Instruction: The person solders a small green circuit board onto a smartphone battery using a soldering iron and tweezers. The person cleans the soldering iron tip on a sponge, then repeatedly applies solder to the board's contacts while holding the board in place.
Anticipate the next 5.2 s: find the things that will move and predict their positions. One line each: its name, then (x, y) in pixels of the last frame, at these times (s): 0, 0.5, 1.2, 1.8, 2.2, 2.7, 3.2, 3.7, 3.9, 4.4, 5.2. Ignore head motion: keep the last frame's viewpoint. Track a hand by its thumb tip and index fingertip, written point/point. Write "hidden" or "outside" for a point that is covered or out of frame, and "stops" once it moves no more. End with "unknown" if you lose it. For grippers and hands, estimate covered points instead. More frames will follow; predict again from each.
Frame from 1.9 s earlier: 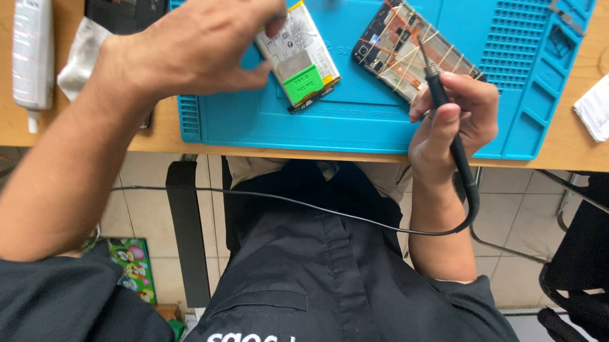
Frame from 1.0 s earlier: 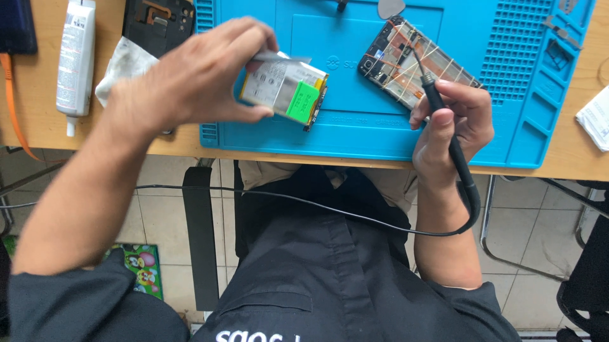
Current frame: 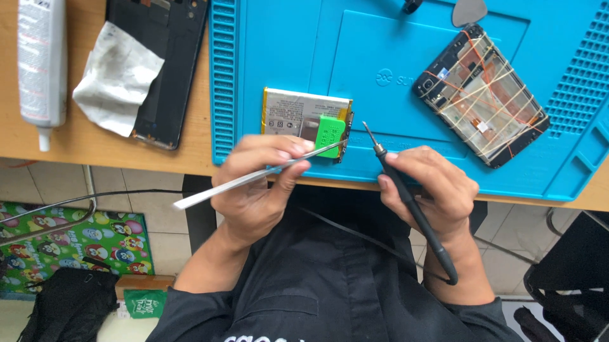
black soldering iron: (409, 201) (407, 196) (405, 198) (410, 196) (407, 197) (405, 196) (400, 196) (391, 197) (390, 198) (396, 198) (397, 198)
metal tweezers: (262, 174) (282, 171) (283, 170) stops
left hand: (305, 163)/(285, 156) (321, 157)/(306, 148) (322, 152)/(309, 148) stops
right hand: (381, 175)/(388, 159) (375, 164)/(375, 159) (371, 164)/(374, 159) (373, 162)/(376, 157) (376, 164)/(375, 159) (374, 162)/(373, 157) (373, 164)/(371, 158) (368, 167)/(369, 163) (370, 168)/(370, 163) stops

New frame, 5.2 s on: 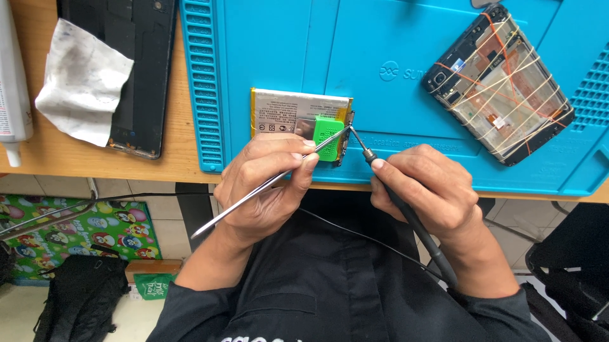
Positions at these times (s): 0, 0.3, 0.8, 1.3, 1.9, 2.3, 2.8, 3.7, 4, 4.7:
black soldering iron: (403, 207) (404, 207) (403, 208) (402, 207) (402, 207) (401, 208) (403, 207) (417, 206) (414, 207) (411, 207)

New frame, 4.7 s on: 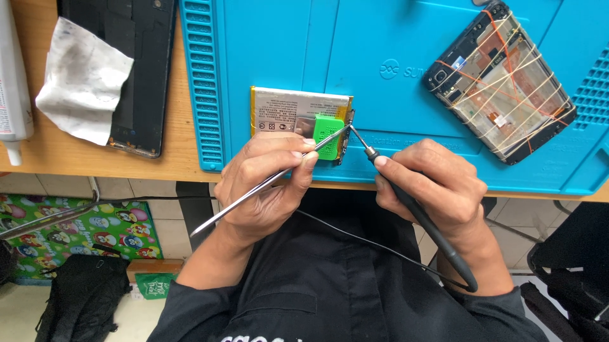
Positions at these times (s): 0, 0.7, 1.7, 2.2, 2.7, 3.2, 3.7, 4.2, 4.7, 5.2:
black soldering iron: (412, 206) (408, 205) (409, 205) (409, 205) (407, 206) (408, 205) (409, 206) (449, 206) (511, 225) (546, 227)
metal tweezers: (270, 180) (270, 180) (271, 180) (271, 180) (272, 180) (270, 179) (271, 179) (269, 188) (271, 163) (281, 103)
left hand: (315, 159)/(299, 157) (315, 159)/(299, 157) (316, 159)/(299, 157) (316, 159)/(299, 157) (315, 160)/(299, 158) (315, 160)/(299, 158) (314, 159)/(299, 157) (310, 168)/(293, 169) (308, 181)/(292, 110) (280, 158)/(320, 97)
right hand: (378, 166)/(377, 163) (378, 165)/(376, 162) (377, 167)/(377, 163) (379, 167)/(378, 163) (377, 168)/(376, 163) (376, 169)/(376, 164) (381, 167)/(380, 164) (423, 179)/(433, 164) (508, 204)/(520, 178) (535, 200)/(562, 172)

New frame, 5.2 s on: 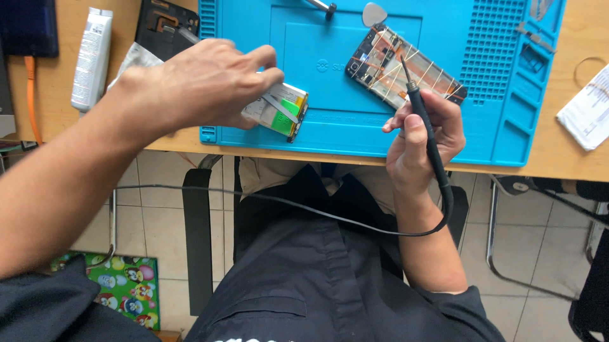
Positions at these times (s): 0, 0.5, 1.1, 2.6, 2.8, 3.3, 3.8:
phone battery with green attachment: (272, 105) (294, 100) (289, 97) stops
black soldering iron: (429, 141) (425, 141) (370, 152) (358, 148) stops
metal tweezers: (249, 81) (278, 79) (195, 118) (241, 138) stops
left hand: (251, 124)/(274, 78) (266, 94)/(314, 80) (202, 115)/(223, 104) (266, 128)/(261, 127) stops
right hand: (411, 117)/(423, 97) (403, 120)/(419, 99) (338, 144)/(343, 127) (328, 138)/(330, 135) stops

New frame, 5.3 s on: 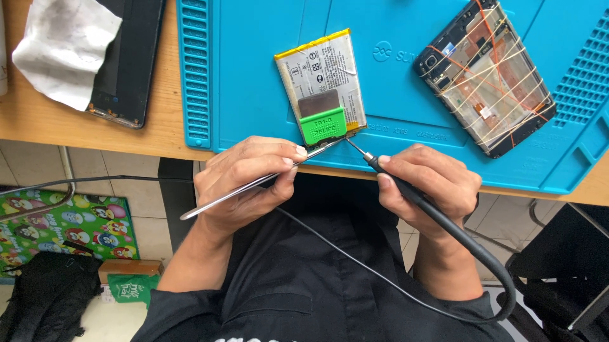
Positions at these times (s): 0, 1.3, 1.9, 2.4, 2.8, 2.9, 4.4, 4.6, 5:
black soldering iron: (420, 199) (409, 218) (418, 209) (414, 207) (417, 205) (419, 204) (412, 209) stops
right hand: (377, 171)/(377, 165) (367, 171)/(365, 170) (387, 183)/(389, 171) (379, 173)/(380, 169) (379, 170)/(377, 168) (381, 169)/(379, 167) (374, 172)/(372, 169) stops

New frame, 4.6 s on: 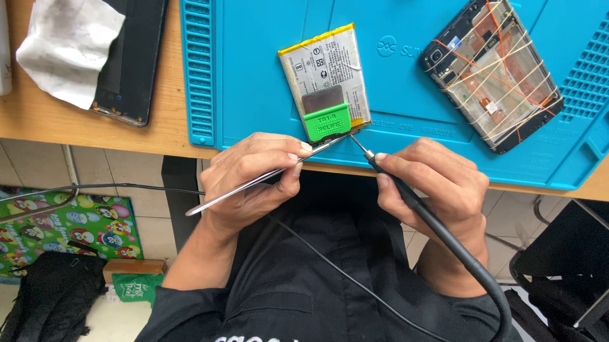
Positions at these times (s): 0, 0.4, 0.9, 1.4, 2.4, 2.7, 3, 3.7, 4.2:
phone battery with green attachment: (324, 83) (324, 83) (324, 83) (324, 83) (324, 83) (324, 83) (324, 83) (324, 83) (310, 93)
black soldering iron: (419, 205) (419, 205) (418, 206) (418, 207) (415, 210) (439, 209) (463, 217) (496, 200) (534, 215)
metal tweezers: (269, 175) (269, 174) (266, 177) (269, 177) (270, 177) (270, 177) (250, 180) (295, 80) (323, 67)
left hand: (304, 160)/(296, 158) (303, 160)/(296, 157) (301, 164)/(292, 161) (301, 163)/(294, 160) (304, 164)/(296, 162) (304, 163)/(296, 162) (286, 169)/(280, 167) (282, 110)/(317, 79) (302, 129)/(325, 61)
right hand: (379, 168)/(377, 165) (380, 166)/(377, 164) (381, 167)/(378, 165) (379, 168)/(378, 164) (377, 169)/(377, 165) (408, 178)/(412, 166) (437, 184)/(438, 155) (458, 162)/(477, 151) (537, 210)/(520, 154)

